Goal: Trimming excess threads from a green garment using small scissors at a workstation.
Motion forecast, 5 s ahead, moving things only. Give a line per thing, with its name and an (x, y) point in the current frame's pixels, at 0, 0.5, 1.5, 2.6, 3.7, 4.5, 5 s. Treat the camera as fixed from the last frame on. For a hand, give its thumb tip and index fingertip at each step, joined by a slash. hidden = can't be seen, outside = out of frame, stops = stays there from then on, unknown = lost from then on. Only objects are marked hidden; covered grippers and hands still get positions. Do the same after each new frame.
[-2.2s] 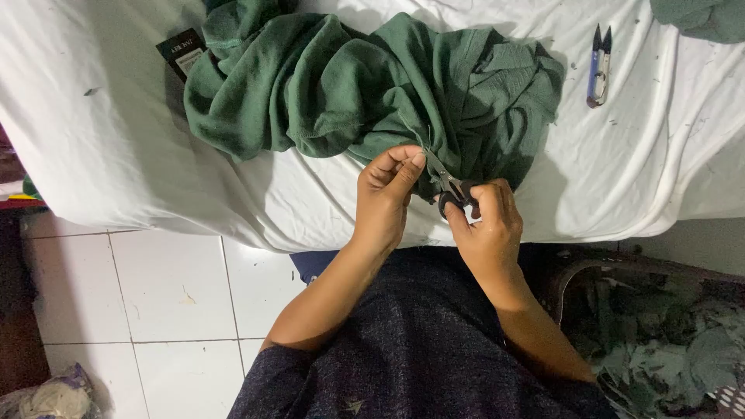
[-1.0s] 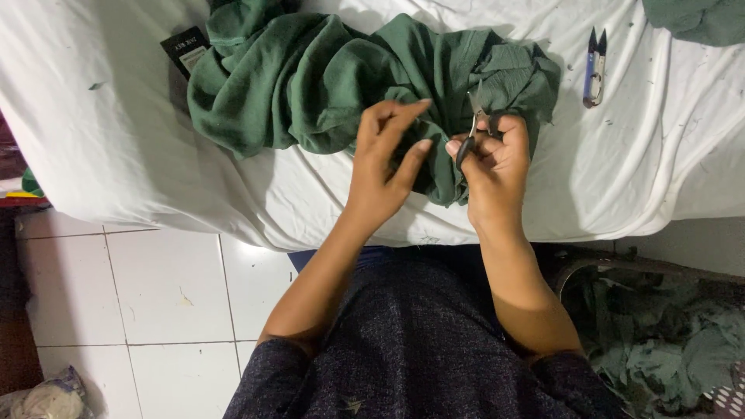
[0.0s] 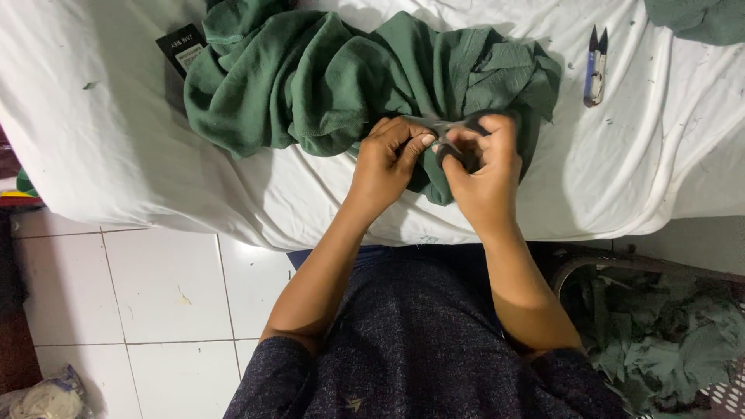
small black-handled scissors: (448, 132) (471, 121) (469, 137) (472, 197) (473, 199) (470, 195) (476, 199)
left hand: (433, 133)/(430, 141) (434, 147)/(434, 141) (445, 153)/(444, 148) (446, 147)/(440, 141) (435, 144)/(437, 146) (433, 153)/(437, 158) (430, 154)/(434, 163)
right hand: (441, 145)/(472, 126) (452, 134)/(483, 116) (446, 146)/(479, 131) (460, 221)/(474, 226) (462, 216)/(480, 238) (460, 208)/(474, 231) (464, 212)/(469, 228)

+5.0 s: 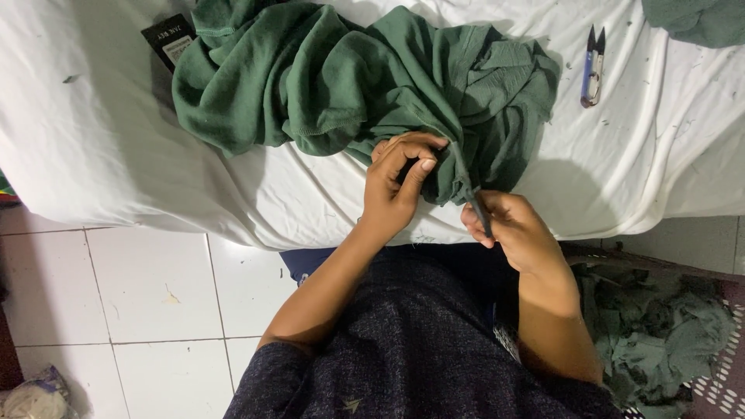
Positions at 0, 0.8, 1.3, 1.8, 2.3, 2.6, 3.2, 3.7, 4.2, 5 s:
small black-handled scissors: (475, 200) (487, 126) (518, 152) (479, 133) (494, 125) (460, 149) (488, 130) (479, 127) (485, 144) (480, 153)
left hand: (432, 156)/(435, 164) (435, 174)/(438, 149) (418, 162)/(421, 148) (333, 121)/(347, 55) (314, 135)/(310, 120) (393, 137)/(372, 89) (365, 156)/(374, 131) (327, 186)/(333, 131) (418, 146)/(421, 147) (396, 145)/(398, 130)
right hand: (462, 213)/(468, 229) (463, 146)/(498, 115) (472, 163)/(511, 139) (451, 156)/(484, 134) (455, 142)/(486, 129) (425, 165)/(465, 138) (443, 153)/(480, 131) (448, 151)/(484, 130) (448, 162)/(484, 141) (449, 167)/(485, 148)

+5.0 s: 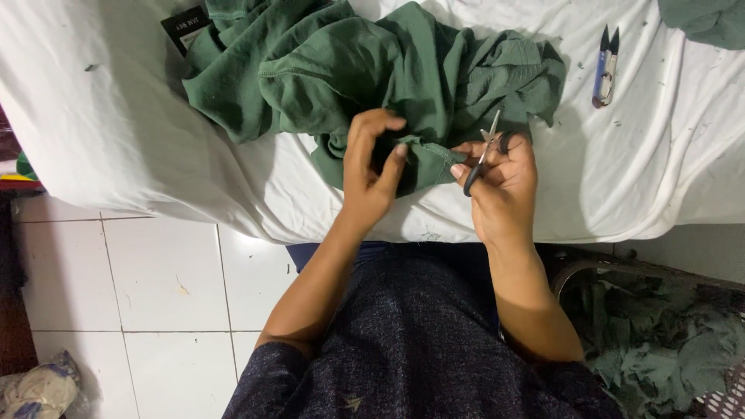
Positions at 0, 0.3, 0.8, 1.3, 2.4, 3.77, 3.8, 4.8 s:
small black-handled scissors: (485, 151) (471, 155) (453, 162) (467, 173) (459, 184) (480, 179) (478, 176) (464, 178)
left hand: (400, 140)/(402, 124) (442, 178)/(436, 149) (432, 164)/(427, 153) (427, 160)/(430, 148) (427, 159)/(433, 145) (427, 163)/(428, 146) (427, 163)/(426, 145) (421, 159)/(423, 147)
right hand: (454, 164)/(491, 146) (443, 167)/(481, 149) (450, 156)/(467, 156) (460, 183)/(486, 179) (463, 200)/(480, 197) (472, 182)/(491, 184) stops

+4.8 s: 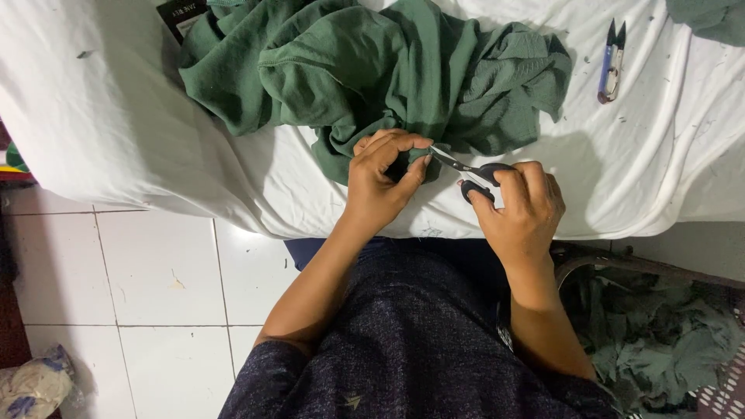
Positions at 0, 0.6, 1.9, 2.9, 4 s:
small black-handled scissors: (468, 173) (469, 172) (468, 170) (459, 151) (468, 184)
right hand: (476, 179)/(498, 181) (485, 175)/(497, 182) (484, 174)/(496, 180) (433, 168)/(466, 151) (473, 201)/(498, 190)

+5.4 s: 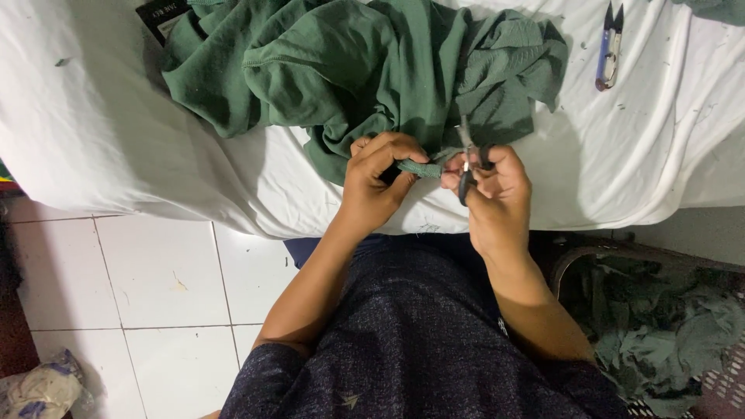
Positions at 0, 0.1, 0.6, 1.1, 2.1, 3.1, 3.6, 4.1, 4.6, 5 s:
small black-handled scissors: (469, 161) (454, 159) (461, 159) (469, 162) (474, 154) (490, 150) (511, 154) (480, 155) (496, 153) (449, 156)
left hand: (419, 163)/(426, 160) (422, 164)/(430, 163) (435, 175)/(425, 163) (402, 164)/(405, 167) (413, 168)/(417, 184) (431, 199)/(423, 205) (420, 159)/(417, 128) (411, 160)/(404, 152) (404, 160)/(397, 133) (409, 158)/(412, 149)
right hand: (441, 175)/(467, 160) (437, 174)/(461, 160) (437, 170)/(464, 158) (440, 172)/(469, 160) (447, 168)/(470, 157) (461, 164)/(478, 153) (485, 162)/(507, 155) (463, 169)/(491, 157) (478, 165)/(506, 155) (436, 167)/(463, 149)

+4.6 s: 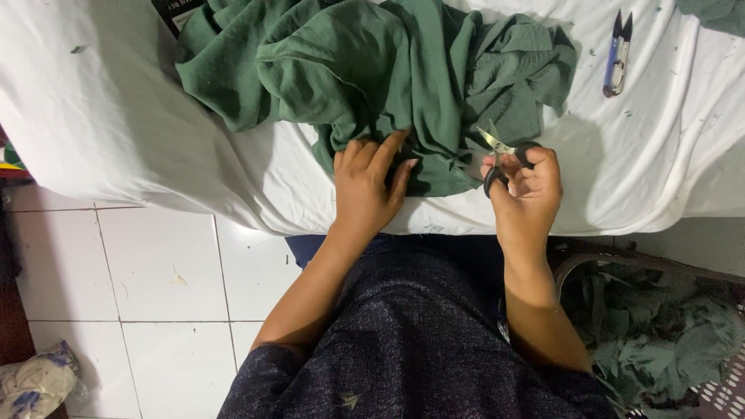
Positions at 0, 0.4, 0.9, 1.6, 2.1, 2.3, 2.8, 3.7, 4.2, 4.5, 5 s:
small black-handled scissors: (503, 156) (455, 157) (471, 164) (490, 166) (491, 145) (496, 142) (493, 145) (520, 152) (565, 151) (573, 136) (581, 145)
left hand: (411, 160)/(405, 132) (416, 158)/(419, 149) (432, 162)/(436, 146) (436, 166)/(426, 142) (380, 146)/(373, 120) (365, 118)/(366, 82) (371, 107)/(373, 69) (345, 120)/(333, 121) (346, 121)/(326, 101) (335, 111)/(286, 73) (328, 116)/(319, 138)
right hand: (484, 167)/(512, 158) (442, 168)/(470, 150) (452, 170)/(483, 158) (458, 176)/(483, 168) (470, 156)/(498, 148) (475, 158)/(506, 146) (481, 165)/(513, 147) (488, 160)/(539, 151) (544, 172)/(578, 157) (553, 152)/(586, 145) (551, 149)/(581, 155)

